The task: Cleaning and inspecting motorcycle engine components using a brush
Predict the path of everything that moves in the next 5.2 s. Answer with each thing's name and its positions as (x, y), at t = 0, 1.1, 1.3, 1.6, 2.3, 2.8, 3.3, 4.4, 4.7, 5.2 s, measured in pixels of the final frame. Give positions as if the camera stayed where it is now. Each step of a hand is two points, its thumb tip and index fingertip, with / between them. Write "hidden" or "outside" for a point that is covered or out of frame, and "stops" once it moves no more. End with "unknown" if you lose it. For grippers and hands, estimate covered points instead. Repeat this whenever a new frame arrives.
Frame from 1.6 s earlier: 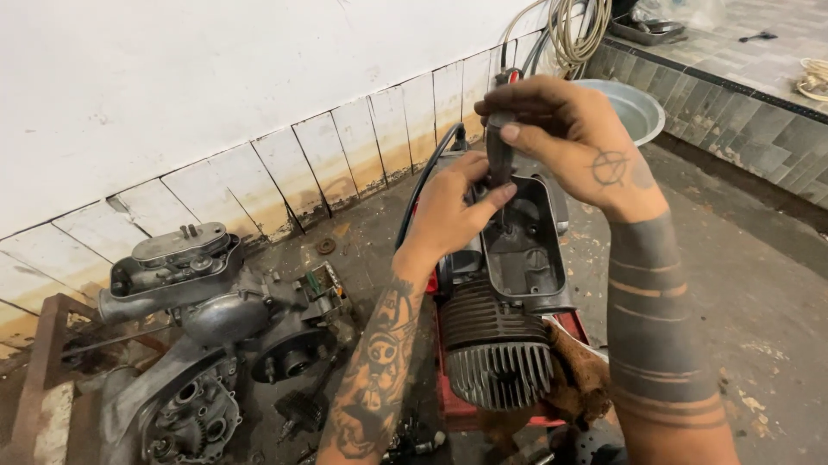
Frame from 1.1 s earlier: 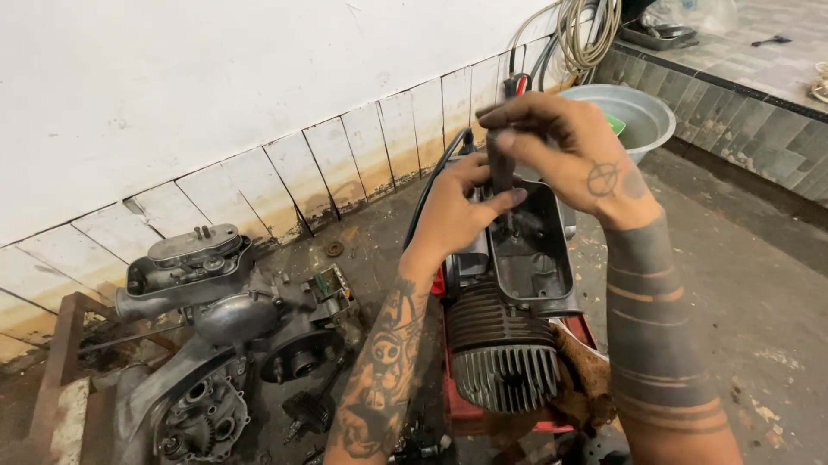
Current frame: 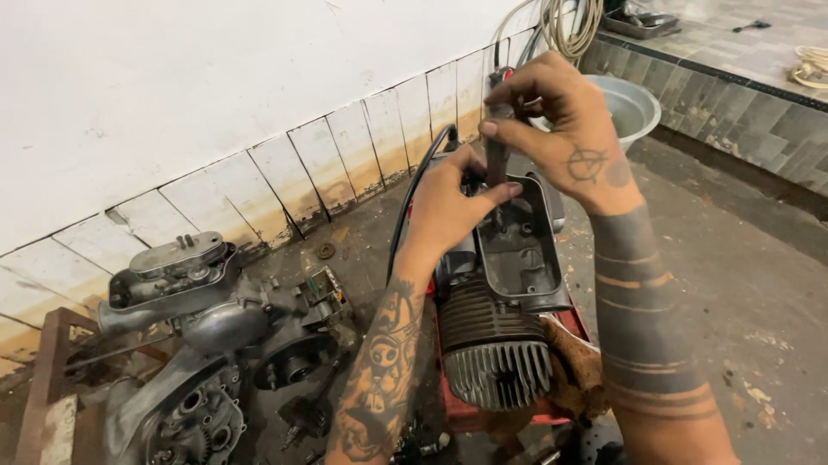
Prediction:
dark-handled screwdriver: (497, 160) (497, 152) (496, 159) (495, 157) (493, 157) (493, 156) (491, 149) (448, 125) (428, 116) (442, 171)
aluminium carburetor air box: (519, 243) (519, 243) (519, 243) (519, 243) (519, 243) (519, 243) (519, 243) (541, 211) (571, 205) (642, 214)
left hand: (515, 193)/(482, 185) (500, 184)/(491, 161) (515, 186)/(482, 169) (514, 183)/(488, 171) (512, 181)/(494, 172) (515, 180)/(489, 174) (510, 176)/(492, 159) (488, 135)/(473, 140) (462, 122)/(464, 109) (489, 158)/(479, 164)
right hand: (489, 127)/(496, 107) (509, 119)/(484, 77) (482, 125)/(482, 99) (487, 125)/(482, 91) (500, 122)/(483, 89) (492, 123)/(484, 98) (545, 123)/(549, 107) (553, 171)/(544, 150) (582, 158)/(574, 136) (644, 147)/(633, 122)

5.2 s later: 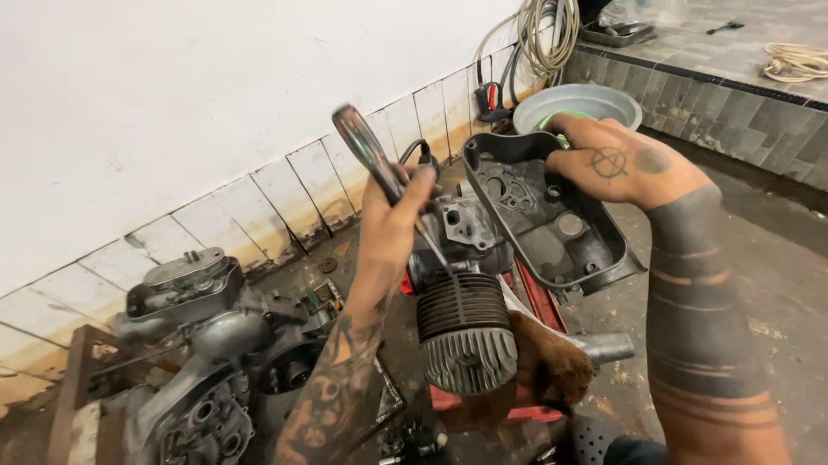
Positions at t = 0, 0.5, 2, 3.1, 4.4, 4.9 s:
dark-handled screwdriver: (392, 187) outside outside outside outside outside
aluminium carburetor air box: (550, 213) outside outside outside outside outside
left hand: (426, 175)/(424, 180) (435, 406)/(467, 384) outside outside outside outside
right hand: (557, 160)/(555, 140) (556, 337)/(539, 291) outside outside (450, 459)/(451, 450) outside/(475, 459)

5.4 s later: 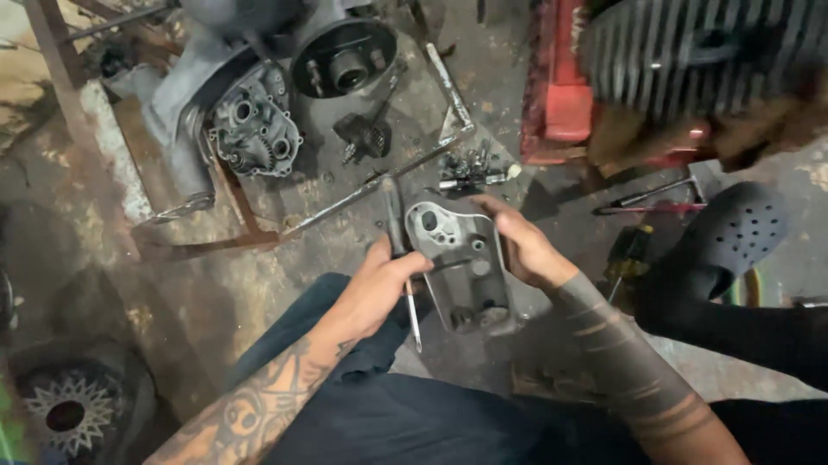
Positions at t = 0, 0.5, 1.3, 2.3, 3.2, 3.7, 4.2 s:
dark-handled screwdriver: (402, 258) (464, 336) (570, 228) (598, 285) stops
aluminium carburetor air box: (461, 266) (628, 291) outside outside outside (704, 256) (462, 245)
left hand: (433, 264)/(423, 255) (482, 313)/(477, 329) (561, 248)/(548, 231) (539, 255)/(533, 259) (608, 221)/(580, 208) (770, 326)/(620, 223) (431, 262)/(449, 223)
right hand: (494, 217)/(465, 198) (601, 244)/(592, 220) outside outside outside (693, 274)/(732, 161) (669, 217)/(666, 206)

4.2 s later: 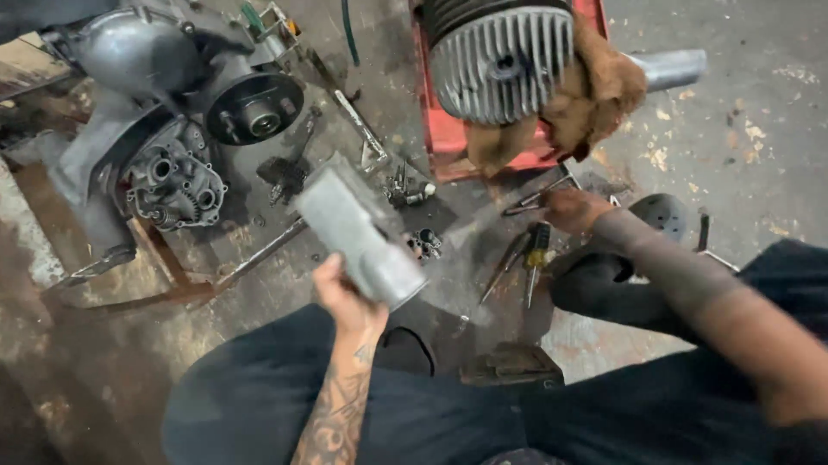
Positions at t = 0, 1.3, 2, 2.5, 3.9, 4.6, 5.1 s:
aluminium carburetor air box: (358, 235) (367, 213) (391, 181) (373, 200) (421, 213) (417, 217) (401, 229)
red toothbrush: (530, 207) (525, 192) (416, 123) (424, 106) (436, 93) (441, 155) (457, 131)
left hand: (329, 248)/(348, 221) (318, 236)/(360, 169) (350, 199)/(374, 181) (312, 214)/(372, 144) (378, 223)/(412, 205) (370, 230)/(407, 204) (342, 244)/(403, 175)
right hand: (548, 211)/(547, 204) (591, 208)/(574, 199) (465, 142)/(460, 113) (474, 129)/(464, 97) (480, 98)/(476, 63) (485, 155)/(475, 120) (494, 134)/(487, 107)

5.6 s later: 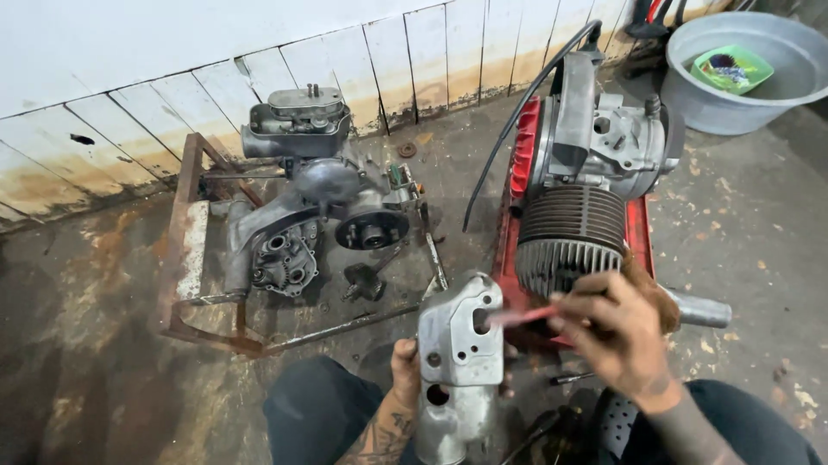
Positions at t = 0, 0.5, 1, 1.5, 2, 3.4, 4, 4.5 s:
aluminium carburetor air box: (461, 364) (457, 358) (451, 350) (451, 339) (416, 332) (397, 329) (440, 310) (436, 314)
red toothbrush: (533, 314) (534, 316) (525, 315) (512, 328) (543, 360) (528, 381) stops
left hand: (412, 344)/(479, 314) (411, 339)/(481, 316) (405, 333)/(473, 301) (409, 323)/(465, 294) (374, 338)/(422, 302) (366, 306)/(383, 306) (418, 290)/(433, 280) (419, 282)/(428, 285)
right hand: (556, 324)/(553, 300) (560, 327)/(558, 301) (556, 321)/(553, 299) (539, 340)/(530, 321) (568, 371)/(563, 359) (589, 387)/(587, 378) (556, 434)/(575, 434) (614, 422)/(617, 432)

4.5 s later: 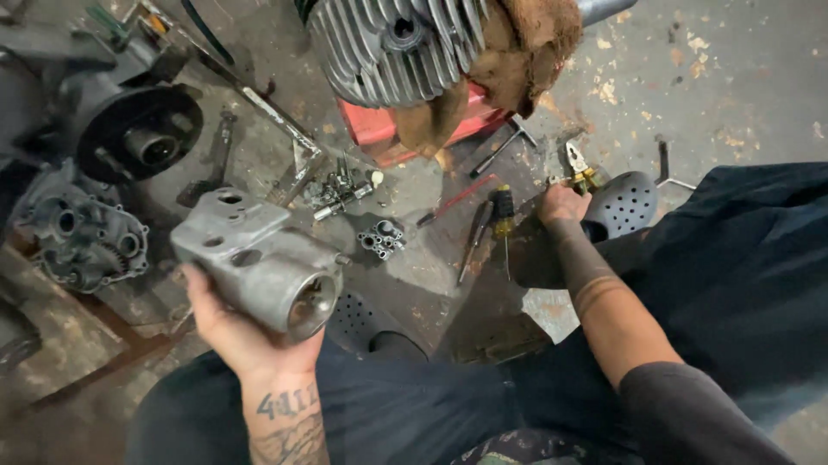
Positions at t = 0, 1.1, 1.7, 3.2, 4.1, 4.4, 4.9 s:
aluminium carburetor air box: (256, 261) (185, 286) (219, 281) (243, 272) (250, 264) (264, 269) (321, 266)
small open-end wrench: (555, 186) (340, 298) (369, 307) (359, 327) (366, 333) (401, 321) (420, 346)
left hand: (179, 246)/(221, 226) (89, 334)/(158, 251) (147, 301)/(219, 209) (157, 280)/(264, 197) (146, 295)/(267, 206) (180, 290)/(253, 204) (235, 279)/(320, 204)
right hand: (548, 197)/(554, 203) (367, 308)/(325, 279) (383, 313)/(342, 291) (392, 314)/(333, 326) (370, 330)/(343, 325) (401, 339)/(378, 323) (412, 385)/(437, 363)

